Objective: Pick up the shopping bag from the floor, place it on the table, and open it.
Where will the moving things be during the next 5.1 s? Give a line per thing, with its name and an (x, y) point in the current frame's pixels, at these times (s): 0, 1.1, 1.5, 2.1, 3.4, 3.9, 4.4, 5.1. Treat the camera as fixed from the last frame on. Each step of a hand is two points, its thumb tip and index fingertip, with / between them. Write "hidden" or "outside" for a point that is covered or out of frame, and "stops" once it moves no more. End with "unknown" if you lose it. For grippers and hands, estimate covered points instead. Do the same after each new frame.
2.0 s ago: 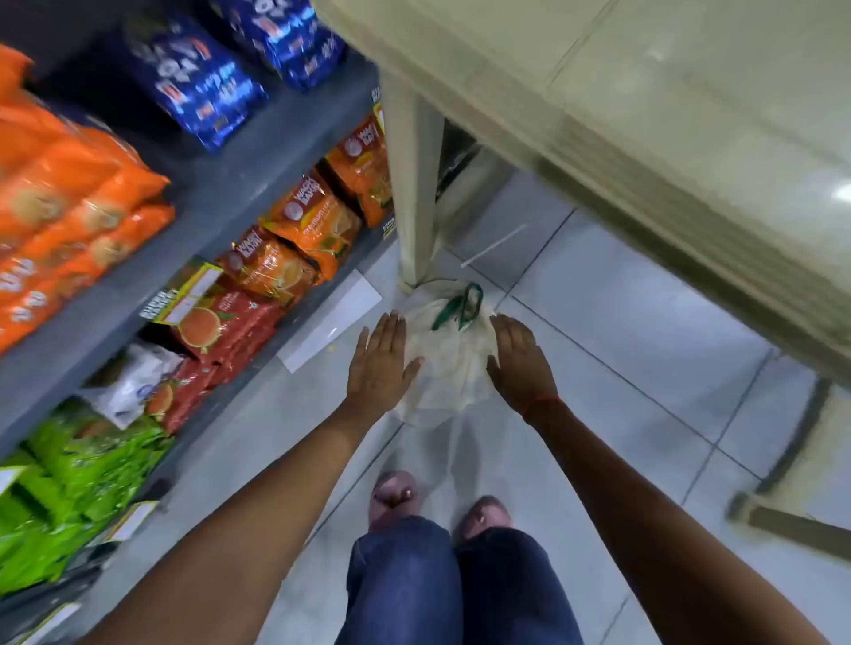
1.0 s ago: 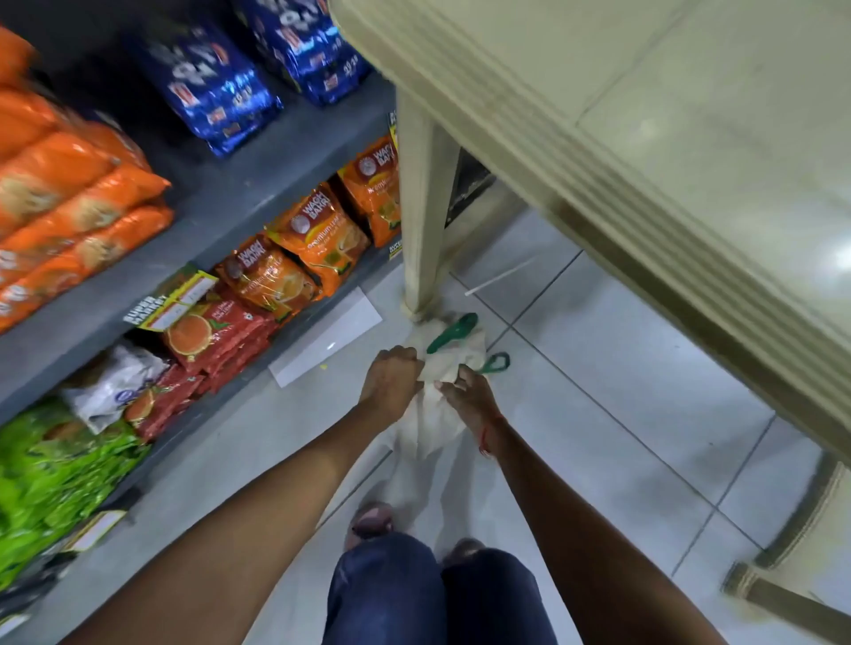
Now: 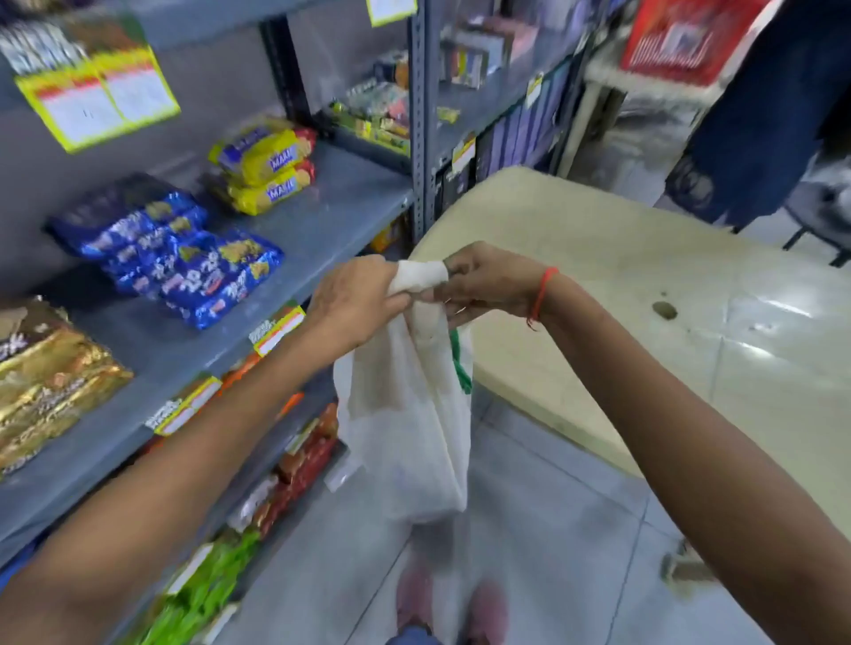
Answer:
white cloth bag with green handles: (410, 399) (501, 234) (494, 242) (497, 250) (499, 250) (497, 252) (501, 248) (492, 268)
left hand: (405, 292)/(387, 277) (477, 176)/(474, 163) (460, 272)/(459, 252) (498, 247)/(491, 240) (452, 230)/(437, 209) (436, 226)/(439, 227) (491, 226)/(495, 206) (452, 215)/(472, 201)
right hand: (426, 300)/(429, 305) (504, 171)/(514, 175) (506, 253)/(503, 261) (513, 261)/(506, 251) (544, 220)/(551, 214) (526, 272)/(526, 271) (515, 268)/(518, 277) (533, 314)/(550, 274)

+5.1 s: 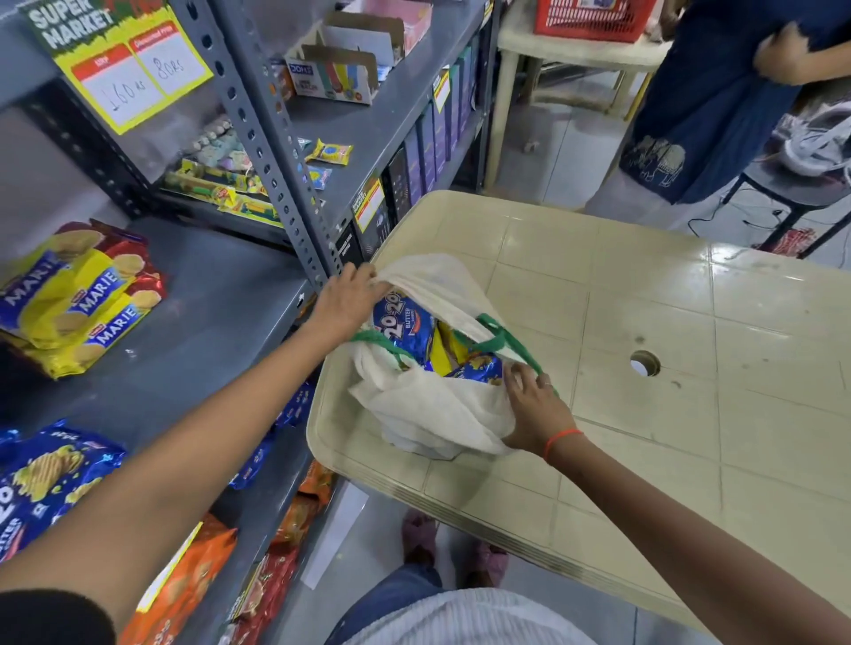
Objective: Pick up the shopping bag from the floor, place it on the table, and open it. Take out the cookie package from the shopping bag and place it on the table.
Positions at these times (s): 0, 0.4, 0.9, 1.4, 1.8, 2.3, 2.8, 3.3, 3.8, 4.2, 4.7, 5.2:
blue 20-20 cookie package: (479, 370) (479, 370) (479, 370) (479, 370) (479, 370) (479, 370) (479, 370) (444, 396) (522, 325) (596, 360) (593, 368) (590, 356)
left hand: (366, 311)/(388, 284) (401, 356)/(414, 303) (400, 354)/(407, 306) (397, 315)/(416, 268) (415, 337)/(414, 272) (360, 419)/(355, 336) (421, 407)/(399, 404) (412, 410)/(381, 424) (505, 329)/(497, 313) (563, 369)/(567, 358) (533, 353)/(535, 342) (373, 333)/(371, 317)
right hand: (496, 428)/(507, 363) (459, 359)/(474, 317) (454, 347)/(443, 342) (475, 324)/(463, 311) (457, 338)/(480, 293) (462, 422)/(484, 335) (464, 417)/(455, 369) (458, 407)/(455, 370) (540, 320)/(529, 325) (603, 381)/(602, 363) (569, 360)/(577, 338) (414, 338)/(424, 332)

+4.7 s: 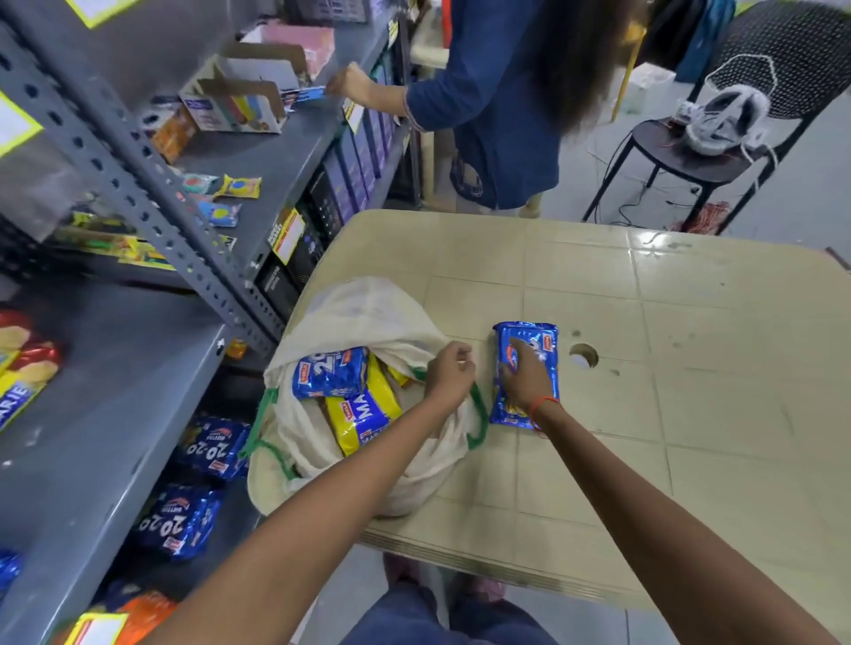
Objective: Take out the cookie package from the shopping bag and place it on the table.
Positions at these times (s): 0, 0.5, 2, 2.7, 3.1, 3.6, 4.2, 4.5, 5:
blue 20-20 cookie package: (525, 372) (529, 353) stops
blue 20-20 cookie package: (330, 374) (330, 367) (521, 483) (520, 473) stops
yellow Marie biscuit package: (362, 412) (362, 412) (362, 412) (362, 412) (352, 393) (337, 383) (389, 407) (468, 417) (611, 364)
left hand: (469, 365)/(471, 353) (302, 370)/(300, 353) (506, 476)/(510, 470) (467, 429)/(471, 428) (340, 405)/(326, 407) (331, 375)/(334, 374) (373, 397)/(372, 406) (463, 408)/(445, 405) (596, 358)/(590, 349)
right hand: (506, 367)/(511, 343) (347, 369)/(359, 359) (523, 463)/(546, 448) (503, 412)/(535, 396) (373, 405)/(388, 382) (353, 365)/(363, 369) (403, 405)/(408, 399) (491, 398)/(505, 405) (625, 363)/(622, 366)

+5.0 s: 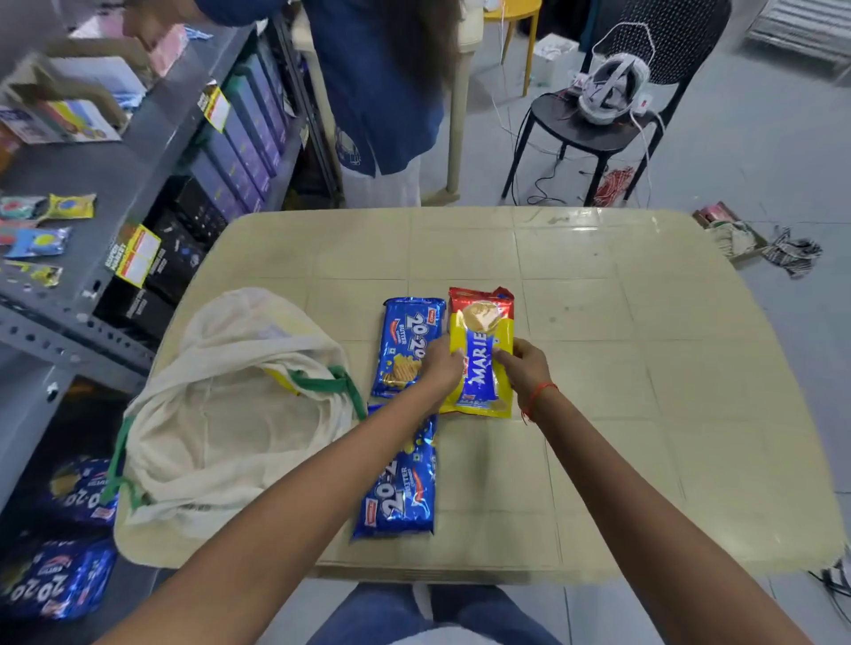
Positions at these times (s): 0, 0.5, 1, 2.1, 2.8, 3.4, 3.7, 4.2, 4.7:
yellow Marie biscuit package: (282, 380) (282, 380) (282, 372) (310, 358) (295, 384) (496, 470) (511, 475) (508, 476) (510, 457)
left hand: (461, 348)/(460, 338) (460, 347)/(463, 338) (248, 375)/(251, 361) (281, 362)/(245, 347) (259, 386)/(252, 395) (472, 472)/(464, 442) (490, 471)/(489, 454) (458, 456)/(456, 447) (497, 450)/(491, 435)
right hand: (491, 349)/(492, 351) (498, 339)/(504, 327) (276, 390)/(287, 395) (327, 346)/(327, 339) (290, 382)/(304, 382) (491, 456)/(499, 455) (513, 463)/(526, 465) (508, 418)/(526, 401) (507, 433)/(524, 432)

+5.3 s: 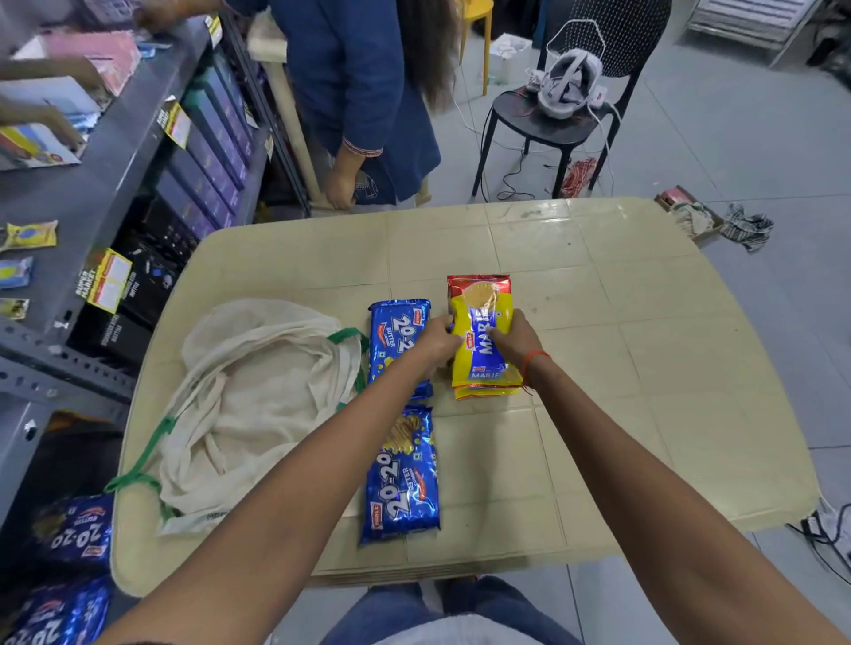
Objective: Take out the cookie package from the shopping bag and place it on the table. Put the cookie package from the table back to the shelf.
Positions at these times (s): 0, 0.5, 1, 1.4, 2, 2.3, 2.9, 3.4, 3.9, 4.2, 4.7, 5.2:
blue 20-20 cookie package: (399, 343) (399, 343) (399, 343) (399, 343) (399, 390) (400, 392) (274, 408) outside outside outside outside outside
blue 20-20 cookie package: (402, 473) (399, 470) (388, 401) (395, 340) (394, 342) (396, 342) (241, 355) outside outside outside outside outside
left hand: (463, 340)/(463, 331) (379, 446)/(363, 440) (367, 398)/(368, 389) (377, 350)/(384, 338) (380, 346)/(380, 339) (388, 347)/(391, 356) (229, 363)/(238, 364) outside outside outside outside (120, 439)/(136, 431)
right hand: (485, 330)/(506, 322) (411, 449)/(429, 430) (392, 398)/(419, 370) (400, 353)/(428, 313) (397, 357)/(429, 320) (399, 352)/(414, 349) (241, 362)/(253, 362) outside outside outside outside (219, 396)/(223, 393)

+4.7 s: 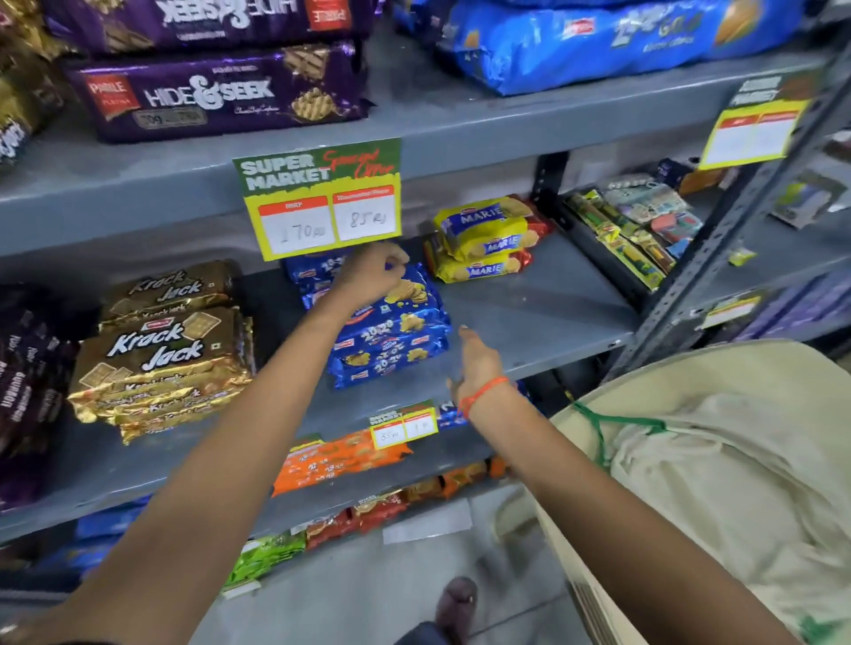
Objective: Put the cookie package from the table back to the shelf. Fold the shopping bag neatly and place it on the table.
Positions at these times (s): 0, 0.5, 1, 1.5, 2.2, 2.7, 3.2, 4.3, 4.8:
yellow Marie biscuit package: outside outside outside outside outside outside (610, 392) (533, 315) (531, 319)
yellow Marie biscuit package: outside outside outside outside outside outside (611, 345) (521, 271) (519, 273)
left hand: (398, 268)/(406, 265) (723, 437)/(724, 441) outside outside outside outside (592, 309)/(573, 350) (523, 273)/(473, 281) (719, 418)/(707, 405)
right hand: (460, 325)/(456, 340) (844, 516)/(827, 508) outside outside outside outside (693, 338)/(667, 362) (614, 285)/(607, 302) (766, 518)/(767, 532)

